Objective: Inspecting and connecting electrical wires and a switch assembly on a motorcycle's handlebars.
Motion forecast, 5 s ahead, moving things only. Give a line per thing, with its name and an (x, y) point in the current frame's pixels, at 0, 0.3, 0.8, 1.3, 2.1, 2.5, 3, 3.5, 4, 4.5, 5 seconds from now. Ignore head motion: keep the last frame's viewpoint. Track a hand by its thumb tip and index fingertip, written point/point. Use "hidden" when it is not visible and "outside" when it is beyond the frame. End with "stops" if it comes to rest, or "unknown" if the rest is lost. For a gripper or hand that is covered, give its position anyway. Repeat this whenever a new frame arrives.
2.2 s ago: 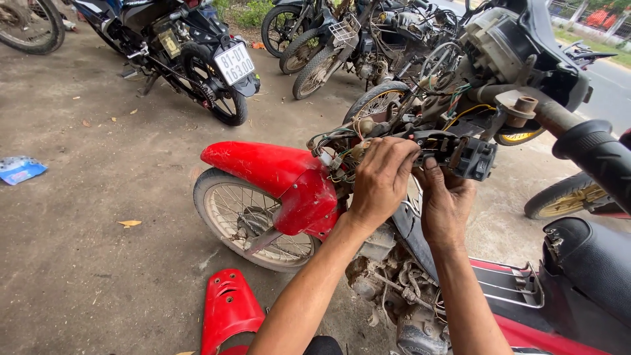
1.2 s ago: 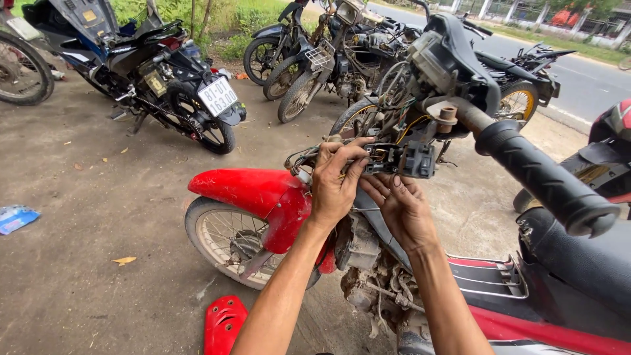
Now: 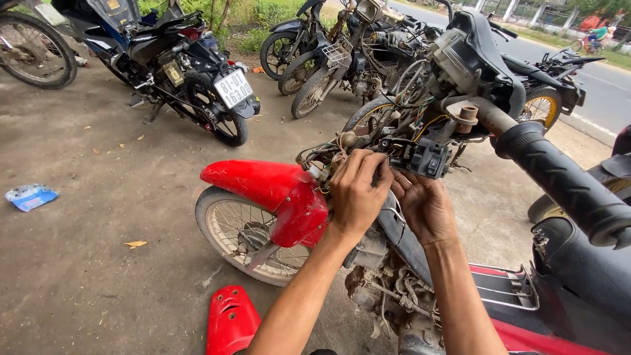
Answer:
right hand: (414, 175)/(408, 160) (413, 176)/(411, 159) (415, 174)/(411, 159) (413, 172)/(409, 166) (393, 158)/(383, 166) (384, 162)/(384, 161) (387, 161)/(394, 154) stops

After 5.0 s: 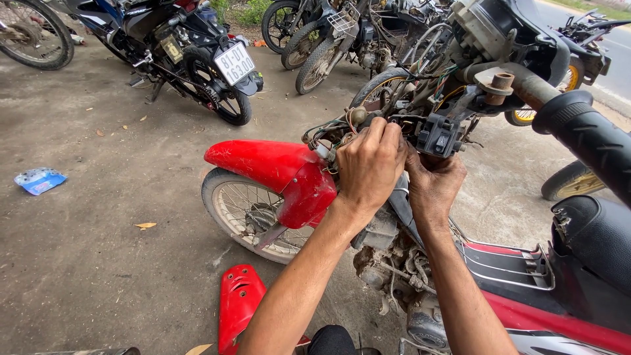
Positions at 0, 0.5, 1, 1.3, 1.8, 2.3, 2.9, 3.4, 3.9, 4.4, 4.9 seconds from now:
black handlebar switch assembly: (428, 134) (428, 134) (428, 136) (428, 135) (430, 136) (429, 136) (425, 142) (429, 150) (432, 154) (425, 150) (426, 141)
thin yellow wire: (439, 103) (440, 103) (440, 103) (439, 103) (439, 106) (440, 106) (437, 109) (396, 141) (410, 133) (387, 142) (431, 105)
left hand: (396, 142)/(396, 142) (396, 141)/(396, 141) (397, 142)/(399, 142) (399, 144)/(401, 141) (398, 143)/(399, 141) (397, 141)/(399, 143) (379, 143)/(388, 134) (401, 180)/(394, 144) (412, 178)/(406, 140) (353, 157)/(371, 125) (390, 148)/(394, 141)
right hand: (401, 139)/(409, 135) (402, 142)/(412, 135) (406, 143)/(412, 135) (406, 144)/(414, 135) (404, 146)/(411, 139) (405, 146)/(410, 141) (405, 150)/(405, 144) (408, 159)/(401, 130) (402, 157)/(400, 138) (418, 172)/(408, 147) (392, 151)/(413, 146)

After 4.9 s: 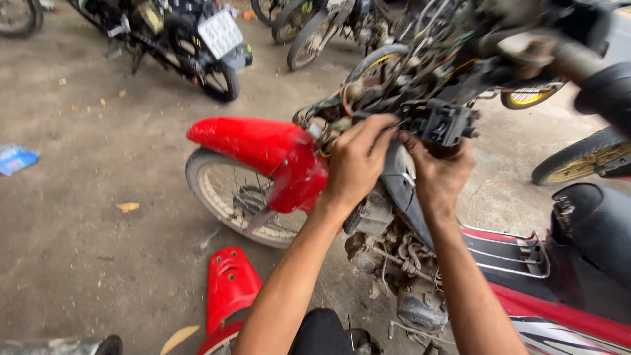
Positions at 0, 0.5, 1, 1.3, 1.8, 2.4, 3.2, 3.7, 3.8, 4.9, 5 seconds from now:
black handlebar switch assembly: (436, 122) (432, 127) (428, 126) (430, 126) (429, 127) (430, 126) (431, 126) (428, 136) (431, 136) (426, 138) (423, 136)
thin yellow wire: (446, 79) hidden hidden hidden hidden hidden hidden (378, 137) (380, 136) hidden hidden
left hand: (395, 129)/(400, 122) (403, 131)/(401, 126) (405, 127)/(400, 126) (404, 129)/(401, 127) (405, 129)/(404, 125) (402, 129)/(399, 128) (402, 134)/(401, 129) (363, 132)/(371, 118) (364, 144)/(372, 122) (397, 156)/(394, 120) (396, 152)/(394, 119)
right hand: (395, 133)/(420, 127) (400, 138)/(412, 140) (397, 139)/(420, 137) (397, 140)/(420, 138) (398, 141)/(420, 142) (398, 143)/(422, 143) (400, 144)/(422, 144) (399, 158)/(408, 149) (401, 160)/(410, 151) (399, 168)/(430, 143) (398, 168)/(431, 144)

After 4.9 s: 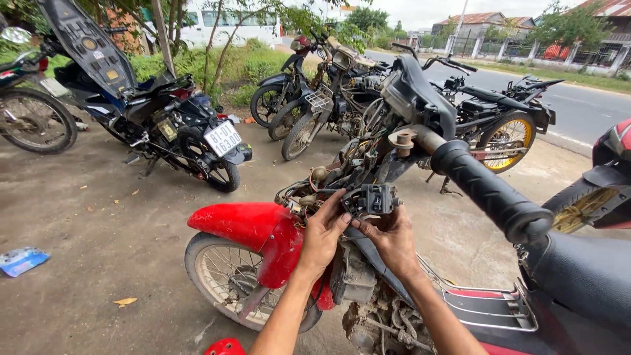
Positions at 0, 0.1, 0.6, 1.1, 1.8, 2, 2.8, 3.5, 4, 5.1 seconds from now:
left hand: (350, 215)/(344, 188) (349, 212)/(345, 187) (346, 209)/(343, 188) (345, 209)/(343, 192) (349, 206)/(348, 187) (346, 207)/(344, 187) (319, 230)/(326, 222) (348, 205)/(347, 199) (345, 202)/(343, 200) (341, 206)/(345, 202)
right hand: (355, 225)/(376, 203) (354, 225)/(376, 203) (353, 221)/(377, 206) (349, 223)/(376, 202) (349, 219)/(372, 207) (348, 222)/(369, 201) (346, 221)/(386, 196) (342, 212)/(368, 204) (344, 210)/(367, 203) (341, 215)/(363, 206)

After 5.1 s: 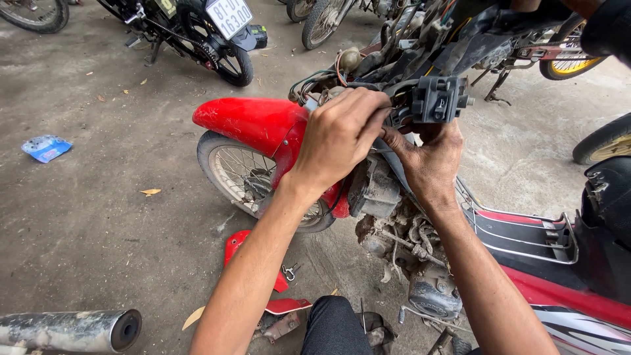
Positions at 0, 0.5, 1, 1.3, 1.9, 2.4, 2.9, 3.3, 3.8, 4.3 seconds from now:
black handlebar switch assembly: (427, 102) (416, 117) (434, 122) (413, 110) (411, 114) (415, 117) (399, 96) (401, 68) (400, 70) (412, 91)
thin yellow wire: hidden (409, 90) (424, 71) hidden hidden hidden hidden hidden hidden hidden
left hand: (381, 111)/(389, 105) (360, 139)/(362, 120) (405, 151)/(392, 89) (413, 158)/(392, 86) (403, 152)/(391, 93) (414, 160)/(390, 86) (382, 76)/(391, 84) (390, 21)/(400, 65) (383, 30)/(384, 67) (392, 46)/(394, 66)
right hand: (378, 124)/(411, 112) (410, 146)/(410, 125) (466, 133)/(402, 112) (428, 127)/(389, 108) (472, 115)/(406, 106) (442, 109)/(404, 105) (440, 75)/(382, 93) (441, 44)/(378, 89) (421, 31)/(377, 88) (395, 93)/(366, 95)

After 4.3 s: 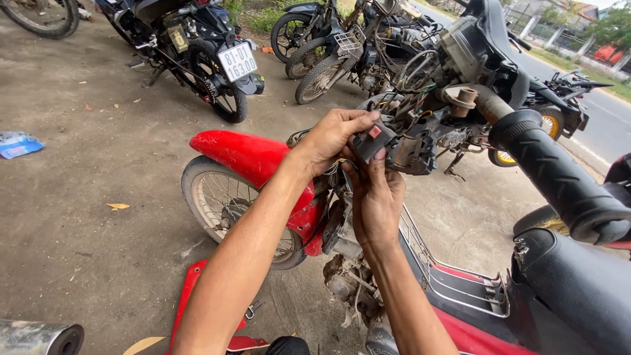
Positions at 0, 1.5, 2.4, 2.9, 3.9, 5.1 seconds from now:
black handlebar switch assembly: (389, 146) (388, 154) (388, 155) (390, 155) (393, 155) (388, 160)
left hand: (379, 114)/(378, 127) (361, 147)/(361, 152) (361, 154)/(363, 172) (364, 156)/(365, 174) (364, 153)/(358, 174) (362, 169)/(360, 145)
right hand: (379, 145)/(358, 143) (364, 167)/(370, 161) (369, 165)/(365, 163) (375, 164)/(364, 169) (378, 176)/(379, 180) (372, 175)/(369, 168)

